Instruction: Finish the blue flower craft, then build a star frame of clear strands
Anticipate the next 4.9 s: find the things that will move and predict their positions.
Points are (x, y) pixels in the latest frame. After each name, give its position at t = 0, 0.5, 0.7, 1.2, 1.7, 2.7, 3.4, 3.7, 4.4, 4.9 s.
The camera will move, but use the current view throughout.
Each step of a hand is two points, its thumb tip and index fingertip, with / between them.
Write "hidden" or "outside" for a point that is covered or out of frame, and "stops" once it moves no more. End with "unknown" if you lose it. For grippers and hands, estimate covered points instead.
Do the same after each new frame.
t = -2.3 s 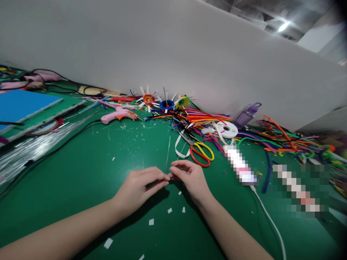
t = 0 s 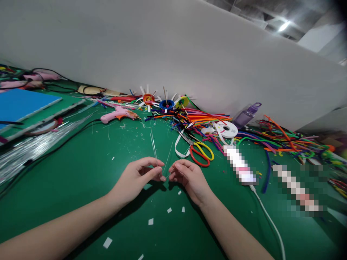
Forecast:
left hand: (163, 168)/(163, 167) (162, 167)/(163, 166) (162, 166)/(163, 166) (163, 168)/(164, 168) (165, 179)/(168, 180) (164, 179)/(168, 180) (165, 180)/(168, 181) (164, 173)/(164, 173) stops
right hand: (176, 164)/(174, 167) (178, 163)/(172, 165) (178, 165)/(173, 165) (177, 167)/(175, 166) (172, 168)/(170, 164) (172, 167)/(171, 161) (172, 167)/(172, 163) (174, 165)/(174, 166) (174, 168)/(171, 166) (193, 154)/(189, 152)

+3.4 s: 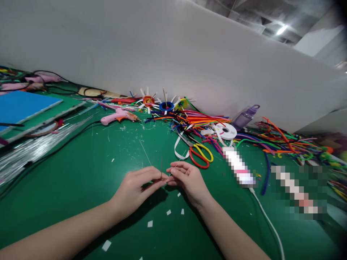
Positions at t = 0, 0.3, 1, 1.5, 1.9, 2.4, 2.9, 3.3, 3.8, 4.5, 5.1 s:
bunch of thin clear strands: (156, 166) (157, 164) (158, 163) (166, 166) (167, 169) (167, 171) (160, 150) (161, 156) (159, 166) (155, 163) (156, 162)
left hand: (164, 182)/(167, 182) (163, 175)/(164, 174) (163, 173)/(164, 173) (165, 175)/(164, 174) (163, 180)/(165, 178) (161, 178)/(164, 180) (148, 158)/(147, 154) (159, 166)/(158, 163) (167, 175)/(166, 177) (162, 167)/(161, 167) (162, 166)/(163, 164)
right hand: (171, 169)/(172, 165) (173, 167)/(173, 168) (173, 170)/(171, 168) (192, 156)/(188, 154) (210, 147)/(206, 144) (210, 148)/(218, 143) (201, 154)/(196, 156) (170, 171)/(166, 161) (177, 165)/(173, 176) (181, 161)/(175, 169) (180, 162)/(176, 161)

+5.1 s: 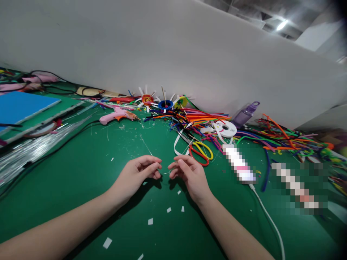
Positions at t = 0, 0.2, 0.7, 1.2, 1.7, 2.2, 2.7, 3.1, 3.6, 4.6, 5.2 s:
pink hot glue gun: (118, 114) (118, 114) (118, 114) (118, 114) (118, 113) (118, 113) (117, 112) (117, 112) (117, 112) (118, 112) (117, 106)
bunch of thin clear strands: (156, 160) (158, 162) (164, 158) (155, 155) (164, 140) (162, 140) (165, 144) (162, 143) (162, 143) (161, 135) (164, 136)
left hand: (161, 164)/(162, 163) (161, 164)/(162, 162) (152, 155)/(152, 143) (107, 120)/(108, 117) (115, 119)/(108, 114) (120, 119)/(111, 115) (120, 120)/(109, 116) (120, 120)/(109, 116) (120, 120)/(110, 116) (120, 119)/(109, 116) (119, 118)/(110, 110)
right hand: (179, 160)/(175, 159) (181, 161)/(179, 157) (173, 172)/(167, 170) (167, 171)/(159, 167) (165, 153)/(158, 150) (167, 152)/(165, 143) (165, 158)/(159, 154) (166, 158)/(159, 155) (166, 157)/(163, 153) (168, 147)/(164, 144) (165, 146)/(160, 142)

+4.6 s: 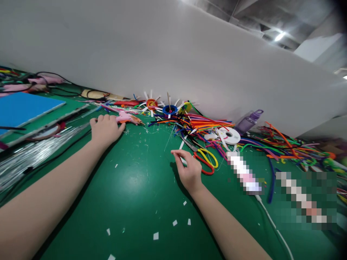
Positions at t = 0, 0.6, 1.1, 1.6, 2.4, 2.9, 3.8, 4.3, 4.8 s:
pink hot glue gun: (124, 117) (125, 112) (138, 121) (130, 120) (131, 121) (132, 121) (132, 118) (139, 122) (142, 126)
bunch of thin clear strands: (169, 143) (172, 144) (168, 145) (167, 142) (162, 148) (159, 155) (163, 149) stops
left hand: (125, 124)/(115, 121) (125, 124)/(117, 115) (136, 131)/(131, 123) (130, 129)/(125, 122) (131, 130)/(127, 124) (132, 130)/(128, 124) (130, 129)/(126, 122) (134, 133)/(131, 124) (137, 136)/(134, 127)
right hand: (177, 156)/(172, 152) (173, 154)/(167, 150) (174, 156)/(166, 152) (173, 157)/(166, 149) (172, 155)/(165, 151) (185, 138)/(182, 135) (169, 132)/(168, 130) stops

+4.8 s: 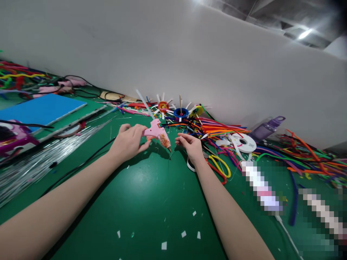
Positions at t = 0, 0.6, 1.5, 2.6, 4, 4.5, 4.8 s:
pink hot glue gun: (156, 130) (158, 132) (158, 132) (161, 134) stops
left hand: (149, 140)/(147, 130) (151, 141)/(152, 132) stops

